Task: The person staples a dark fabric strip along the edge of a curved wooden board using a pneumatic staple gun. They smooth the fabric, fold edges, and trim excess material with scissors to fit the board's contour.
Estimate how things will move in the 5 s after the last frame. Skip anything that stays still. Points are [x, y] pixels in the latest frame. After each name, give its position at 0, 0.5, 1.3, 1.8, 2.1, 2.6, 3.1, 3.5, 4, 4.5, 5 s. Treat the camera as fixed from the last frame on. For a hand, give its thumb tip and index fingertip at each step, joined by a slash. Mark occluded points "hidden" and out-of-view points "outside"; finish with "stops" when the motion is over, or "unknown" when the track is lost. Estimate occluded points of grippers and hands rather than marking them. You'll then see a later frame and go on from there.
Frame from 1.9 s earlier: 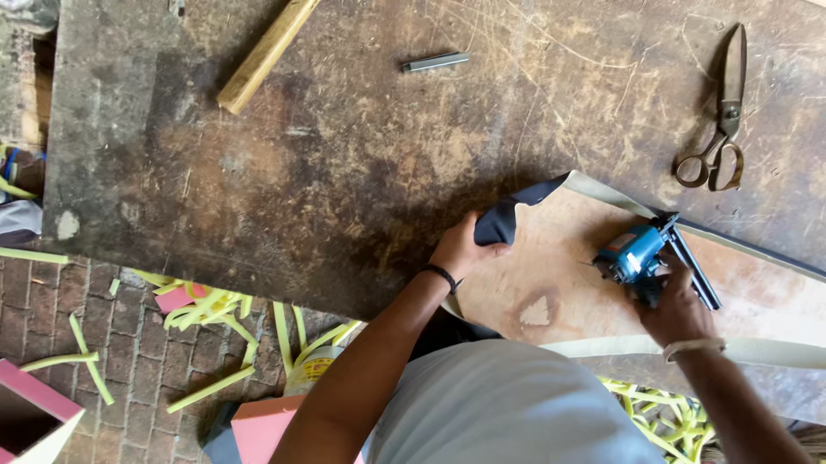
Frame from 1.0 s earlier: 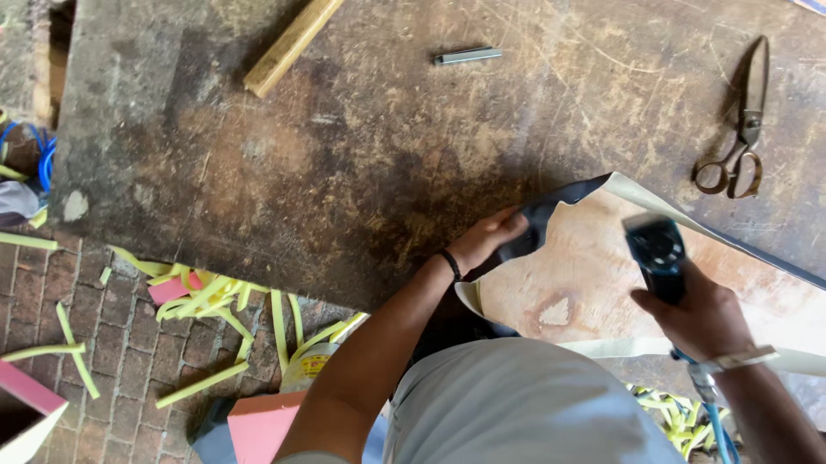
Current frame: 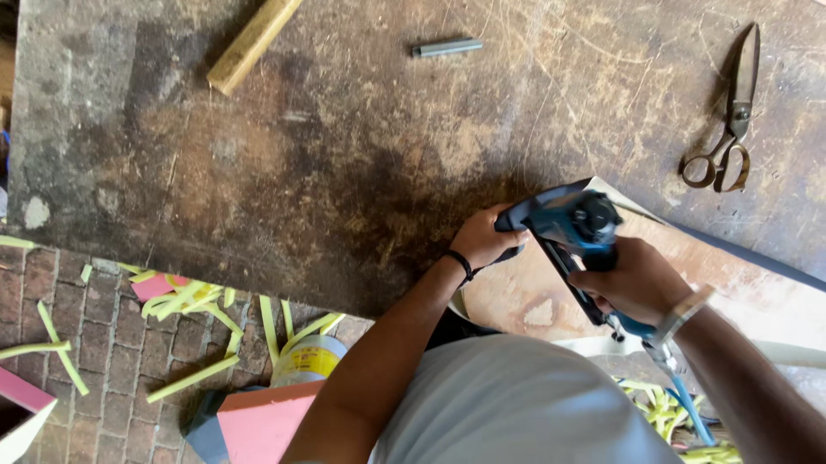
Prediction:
blue pneumatic staple gun: [587, 251] [598, 231] [588, 247] [637, 279] [603, 285] [603, 285] [603, 285] [616, 254] [454, 319] [606, 256] [608, 270]
curved wooden board with dark fabric cover: [652, 281] [644, 278] [649, 281] [627, 287] [605, 292] [599, 281] [608, 297] [621, 290] [617, 288] [610, 295] [615, 297]
left hand: [527, 240]/[520, 218] [528, 238]/[521, 206] [530, 241]/[518, 206] [462, 292]/[449, 286] [449, 290]/[443, 286] [449, 229]/[476, 229] [468, 271]/[473, 263] [483, 270]/[474, 246] [485, 270]/[473, 238] [471, 263]/[479, 239] [467, 258]/[468, 235]
right hand: [573, 281]/[593, 291] [584, 257]/[601, 269] [585, 268]/[603, 272] [590, 288]/[608, 266] [431, 283]/[463, 305] [463, 269]/[475, 291] [485, 281]/[478, 282] [606, 273]/[653, 241] [495, 316]/[509, 304] [610, 275]/[643, 237] [470, 242]/[478, 265]

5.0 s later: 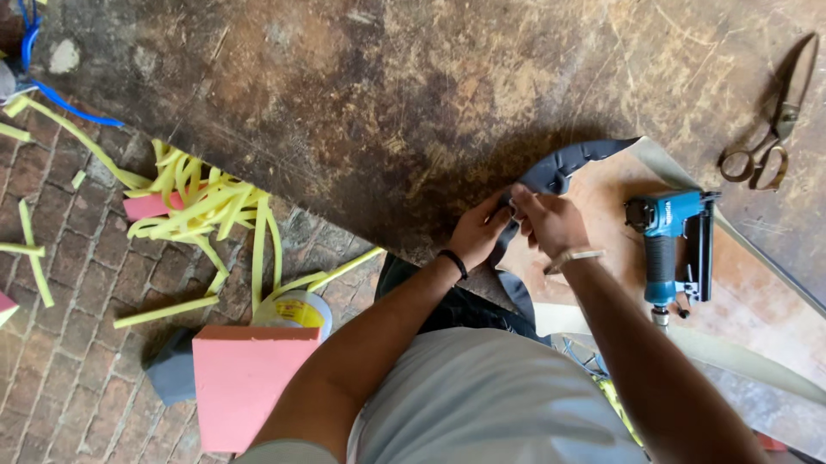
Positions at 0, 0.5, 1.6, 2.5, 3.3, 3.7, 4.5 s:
blue pneumatic staple gun: [674, 238] [674, 238] [674, 238] [570, 183] [574, 156] [594, 150] [651, 189]
curved wooden board with dark fabric cover: [658, 277] [665, 279] [683, 262] [681, 272] [669, 266] [671, 259] [656, 253]
left hand: [510, 219]/[512, 198] [523, 218]/[524, 190] [529, 230]/[516, 189] [545, 216]/[533, 187] [547, 219]/[532, 182] [547, 217]/[535, 180] [485, 231]/[497, 221]
right hand: [522, 198]/[521, 226] [534, 206]/[543, 226] [542, 201]/[537, 195] [582, 209]/[604, 208] [584, 184]/[606, 187] [596, 180]/[612, 182] [543, 253]/[547, 237]

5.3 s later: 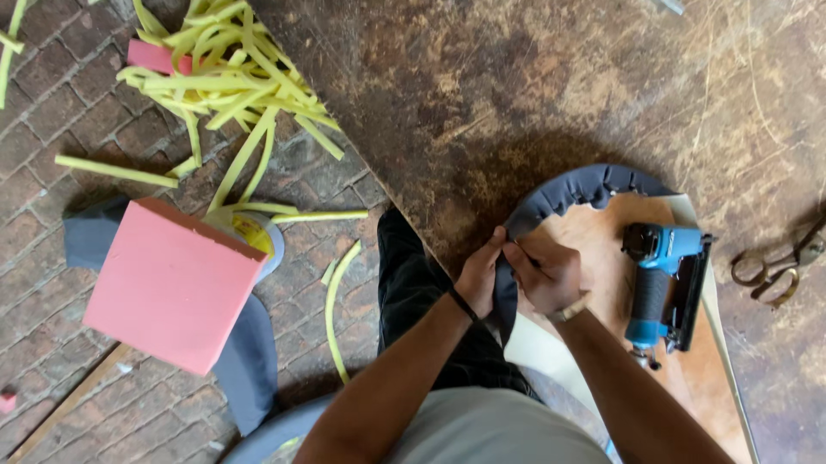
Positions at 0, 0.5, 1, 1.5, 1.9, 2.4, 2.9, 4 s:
blue pneumatic staple gun: [666, 275] [666, 275] [675, 272] [589, 251] [575, 244] [558, 269] [555, 296] [636, 408]
curved wooden board with dark fabric cover: [639, 342] [634, 343] [630, 340] [631, 332] [627, 329] [614, 333] [610, 332] [638, 359]
left hand: [499, 235]/[518, 256] [511, 231]/[516, 219] [539, 232]/[526, 220] [543, 236]/[531, 218] [545, 254]/[535, 230] [528, 282]/[514, 239] [532, 282]/[516, 239] [552, 224]/[541, 204]
right hand: [510, 249]/[516, 270] [523, 233]/[521, 232] [644, 314]/[697, 293] [603, 288]/[619, 280] [598, 282]/[605, 261] [588, 303]/[602, 289] [595, 324]/[580, 288] [594, 413]/[608, 424]

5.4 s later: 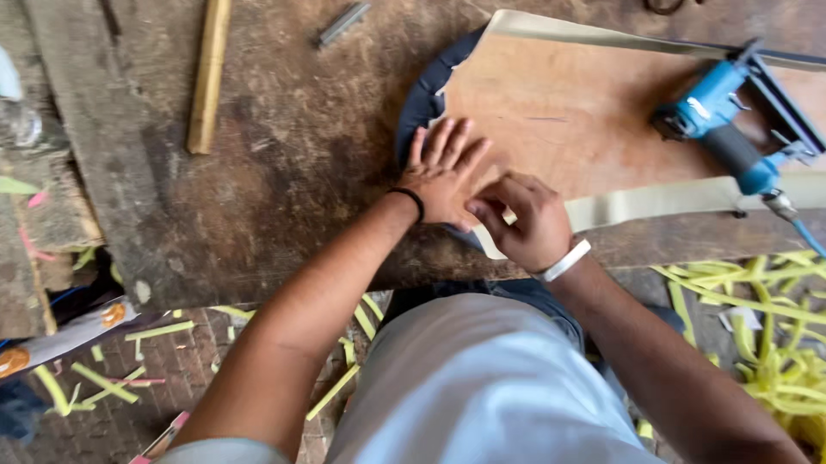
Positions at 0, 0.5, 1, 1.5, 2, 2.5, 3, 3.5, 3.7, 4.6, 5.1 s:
blue pneumatic staple gun: [729, 122] [729, 122] [729, 122] [731, 113] [743, 156] [529, 249] [509, 253] [524, 246] [527, 237] [748, 239] [771, 206]
curved wooden board with dark fabric cover: [632, 129] [627, 135] [631, 137] [629, 131] [656, 131] [671, 114] [649, 116] [648, 109] [654, 112] [729, 164] [757, 117]
left hand: [475, 247]/[494, 151] [464, 235]/[486, 149] [475, 250]/[485, 159] [480, 226]/[494, 149] [485, 218]/[499, 142] [489, 201]/[509, 126] [491, 197]/[508, 126] [486, 193]/[505, 122] [486, 192]/[508, 122] [468, 113]/[433, 88] [466, 152]/[439, 120]
right hand: [474, 220]/[486, 213] [491, 252]/[490, 242] [479, 227]/[478, 224] [664, 166]/[741, 132] [692, 183]/[721, 155] [512, 279]/[524, 277] [495, 279]/[508, 272] [510, 263]/[518, 264] [515, 256]/[525, 263] [692, 266]/[700, 288] [724, 234]/[733, 256]

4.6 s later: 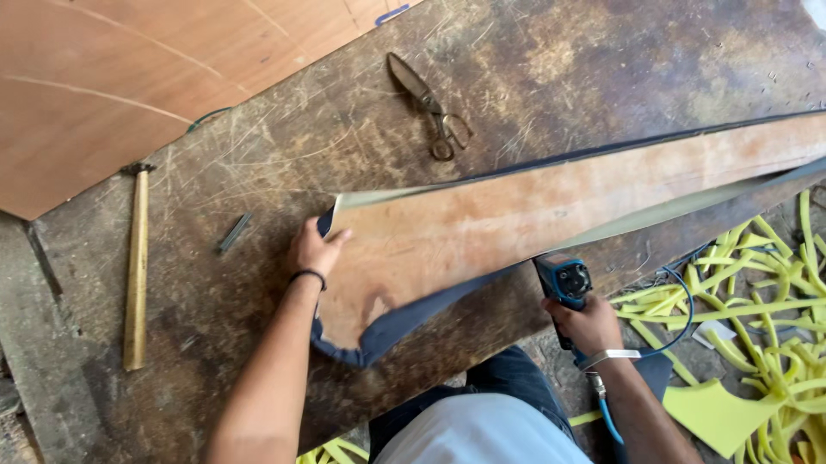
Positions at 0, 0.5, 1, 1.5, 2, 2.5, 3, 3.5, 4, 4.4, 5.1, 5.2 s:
blue pneumatic staple gun: [564, 286] [567, 259] [659, 269] [592, 263] [468, 294] [458, 304] [458, 304] [458, 304] [464, 292] [388, 309] [351, 308] [354, 308]
curved wooden board with dark fabric cover: [555, 217] [552, 184] [573, 189] [531, 236] [515, 267] [506, 275] [481, 293] [483, 290] [477, 283] [470, 287] [458, 289] [461, 290]
left hand: [347, 237]/[317, 224] [349, 272]/[319, 256] [546, 261]/[543, 257] [343, 259]/[313, 237] [350, 293]/[355, 286] [356, 288]/[368, 285] [364, 297]/[365, 283] [359, 282]/[364, 277] [362, 288]/[354, 268] [357, 283]/[356, 271] [358, 282]/[355, 264] [359, 281]/[354, 260]
right hand: [547, 310]/[561, 325] [555, 281]/[574, 293] [635, 291]/[648, 307] [587, 297]/[610, 294] [480, 325]/[473, 283] [420, 281]/[410, 261] [355, 288]/[354, 283] [360, 317]/[348, 307] [480, 331]/[487, 284] [408, 332]/[417, 322] [371, 326]/[380, 320] [372, 325]/[376, 315]

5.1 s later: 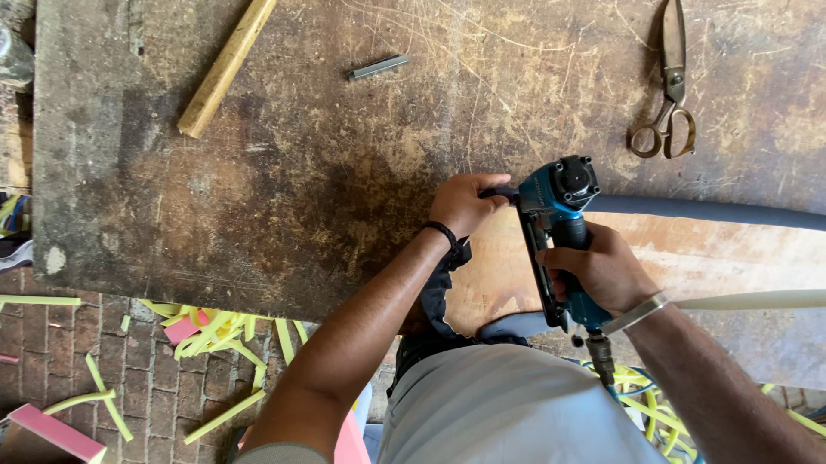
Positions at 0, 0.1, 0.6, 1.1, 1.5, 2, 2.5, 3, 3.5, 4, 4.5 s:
blue pneumatic staple gun: [563, 232] [564, 234] [553, 224] [571, 229] [710, 296] outside outside outside outside outside [759, 267]
curved wooden board with dark fabric cover: [639, 260] [641, 262] [641, 265] [648, 255] [650, 245] [664, 245] [662, 246] [679, 241] [670, 237] [677, 235] [669, 246]
left hand: [504, 202]/[506, 180] [505, 202]/[505, 176] [501, 203]/[502, 157] [491, 202]/[498, 170] [447, 182]/[420, 189] [688, 242]/[679, 193] [784, 213]/[791, 203] [814, 226]/[813, 225] [823, 245]/outside [731, 233]/[736, 186] [625, 173]/[629, 170]
right hand: [542, 260]/[547, 257] [543, 259]/[541, 249] [536, 251]/[530, 233] [553, 246]/[557, 249] [667, 306]/[675, 305] outside outside outside outside outside [734, 296]/[732, 282]

